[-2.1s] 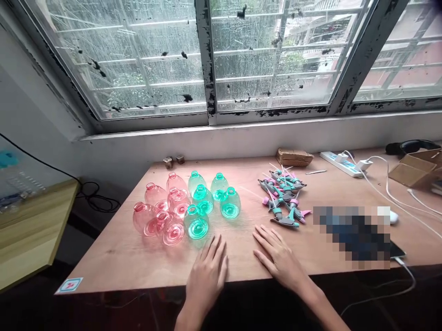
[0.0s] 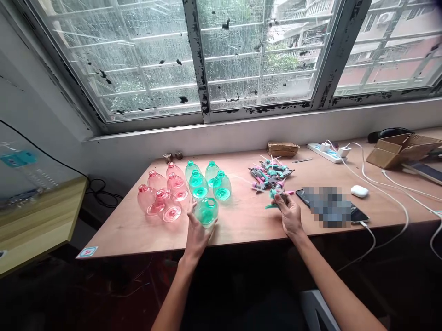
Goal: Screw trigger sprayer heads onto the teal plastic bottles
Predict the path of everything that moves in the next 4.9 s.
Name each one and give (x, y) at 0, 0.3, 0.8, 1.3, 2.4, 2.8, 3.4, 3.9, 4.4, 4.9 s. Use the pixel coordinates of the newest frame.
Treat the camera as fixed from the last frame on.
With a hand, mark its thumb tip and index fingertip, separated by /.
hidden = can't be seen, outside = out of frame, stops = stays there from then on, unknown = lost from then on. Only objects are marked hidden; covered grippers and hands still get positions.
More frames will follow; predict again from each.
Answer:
teal plastic bottle: (206, 211) (209, 209) (221, 213) (220, 216) (222, 218) (223, 216) (223, 216) (223, 216) (224, 216) (218, 219)
grey and teal trigger sprayer head: (280, 200) (275, 210) (269, 210) (252, 216) (253, 220) (254, 218) (254, 217) (254, 217) (255, 216) (257, 219)
left hand: (214, 218)/(197, 201) (208, 221)/(204, 200) (222, 227)/(210, 203) (212, 217)/(208, 204) (223, 234)/(208, 200) (219, 229)/(210, 201) (221, 234)/(208, 200) (219, 233)/(208, 201) (221, 235)/(212, 201) (203, 213)/(205, 200)
right hand: (278, 196)/(277, 194) (274, 203)/(274, 205) (261, 210)/(262, 205) (244, 218)/(244, 213) (243, 223)/(243, 215) (244, 221)/(245, 215) (244, 220)/(246, 216) (245, 218)/(246, 214) (246, 218)/(247, 213) (243, 227)/(244, 220)

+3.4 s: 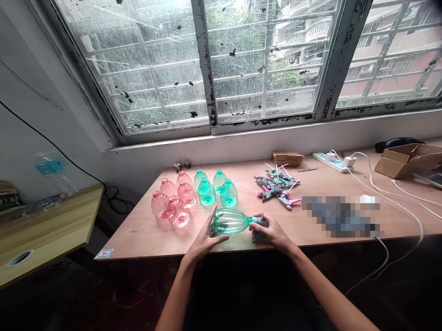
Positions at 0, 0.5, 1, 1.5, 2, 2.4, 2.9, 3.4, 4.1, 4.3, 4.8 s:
teal plastic bottle: (230, 222) (231, 221) (232, 221) (226, 224) (222, 236) (221, 240) (222, 234) (222, 241) (221, 245) (217, 251) (217, 251)
grey and teal trigger sprayer head: (260, 223) (261, 223) (262, 222) (264, 225) (271, 248) (275, 242) (273, 237) (282, 246) (281, 243) (280, 248) (273, 244)
left hand: (229, 237)/(217, 205) (227, 236)/(217, 206) (229, 238)/(220, 206) (213, 215)/(215, 204) (193, 232)/(200, 209) (197, 260)/(191, 205) (206, 238)/(201, 206) (209, 252)/(196, 207) (211, 272)/(193, 209) (204, 287)/(185, 209) (207, 252)/(191, 209)
right hand: (251, 225)/(253, 221) (252, 223)/(253, 219) (253, 222)/(254, 219) (250, 230)/(251, 224) (251, 255)/(253, 239) (255, 249)/(253, 235) (253, 243)/(253, 233) (259, 256)/(261, 240) (259, 254)/(255, 239) (256, 259)/(256, 241) (253, 250)/(251, 241)

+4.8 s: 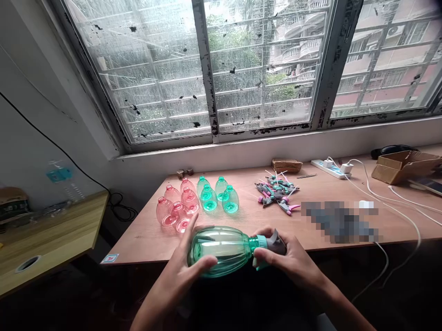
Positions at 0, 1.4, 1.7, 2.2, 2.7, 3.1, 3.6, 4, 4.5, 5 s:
teal plastic bottle: (221, 251) (220, 253) (225, 240) (221, 248) (222, 242) stops
left hand: (212, 252)/(197, 213) (221, 298)/(198, 218) (196, 246)/(213, 220) (202, 256)/(199, 213) (213, 269)/(200, 213) (205, 230)/(213, 219) (214, 265)/(201, 213) (216, 264)/(205, 215) (219, 261)/(206, 213) (220, 269)/(205, 214)
right hand: (254, 250)/(253, 243) (258, 253)/(255, 242) (259, 258)/(261, 242) (256, 261)/(257, 244) (258, 248)/(256, 241) (256, 255)/(255, 242) (258, 248)/(255, 239) stops

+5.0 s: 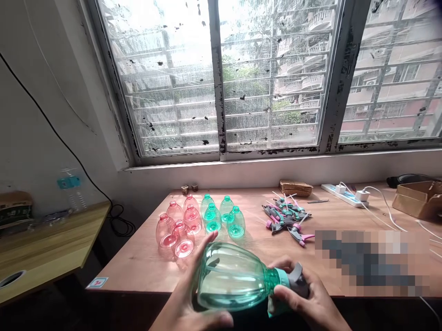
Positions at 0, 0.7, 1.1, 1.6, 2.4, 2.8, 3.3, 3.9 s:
grey and teal trigger sprayer head: (293, 280) (290, 280) (294, 280) (297, 281) (302, 284) (296, 285) (294, 292) (301, 289)
left hand: (230, 316)/(213, 237) (228, 315)/(209, 238) (229, 312)/(211, 235) (226, 327)/(211, 238) (228, 327)/(205, 235) (225, 279)/(216, 239) (215, 269)/(215, 233) (222, 291)/(216, 232)

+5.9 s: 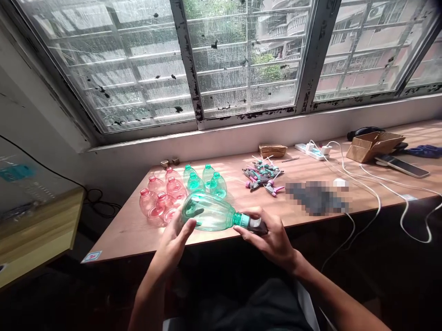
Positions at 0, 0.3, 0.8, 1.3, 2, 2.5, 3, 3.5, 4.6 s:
teal plastic bottle: (209, 212) (211, 213) (211, 215) (211, 223) (215, 222) (214, 226) (219, 216) (217, 218) (214, 219)
grey and teal trigger sprayer head: (253, 223) (257, 216) (255, 215) (261, 219) (265, 216) (264, 218) (258, 214) (258, 214) (264, 219)
left hand: (195, 217)/(194, 196) (201, 238)/(185, 197) (198, 218)/(193, 194) (179, 232)/(189, 198) (201, 232)/(195, 195) (198, 242)/(191, 197) (210, 253)/(190, 200) (210, 250)/(191, 198) (211, 248)/(186, 197)
right hand: (237, 232)/(241, 217) (244, 216)/(246, 212) (240, 222)/(241, 211) (244, 229)/(244, 215) (248, 223)/(249, 211) (247, 226)/(248, 214) (247, 217)/(247, 210) (247, 218)/(247, 210) (247, 229)/(247, 215)

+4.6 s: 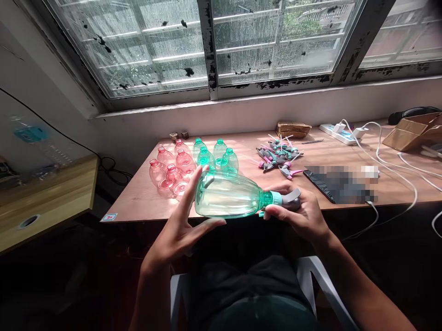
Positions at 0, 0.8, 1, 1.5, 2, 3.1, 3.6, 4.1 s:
teal plastic bottle: (229, 196) (228, 200) (222, 201) (219, 201) (220, 199) (223, 204) (226, 197) (225, 200)
grey and teal trigger sprayer head: (286, 200) (285, 203) (280, 205) (278, 204) (279, 204) (281, 202) (277, 200) (285, 204)
left hand: (224, 224)/(198, 169) (220, 217)/(200, 171) (215, 212)/(201, 172) (205, 205)/(198, 172) (195, 208)/(197, 168) (218, 246)/(175, 175) (217, 221)/(199, 170) (215, 215)/(204, 170)
right hand: (265, 210)/(265, 195) (262, 214)/(266, 196) (259, 213)/(261, 197) (257, 213)/(259, 197) (257, 213)/(258, 197) (264, 204)/(262, 193) (261, 202)/(260, 195) (262, 211)/(263, 199)

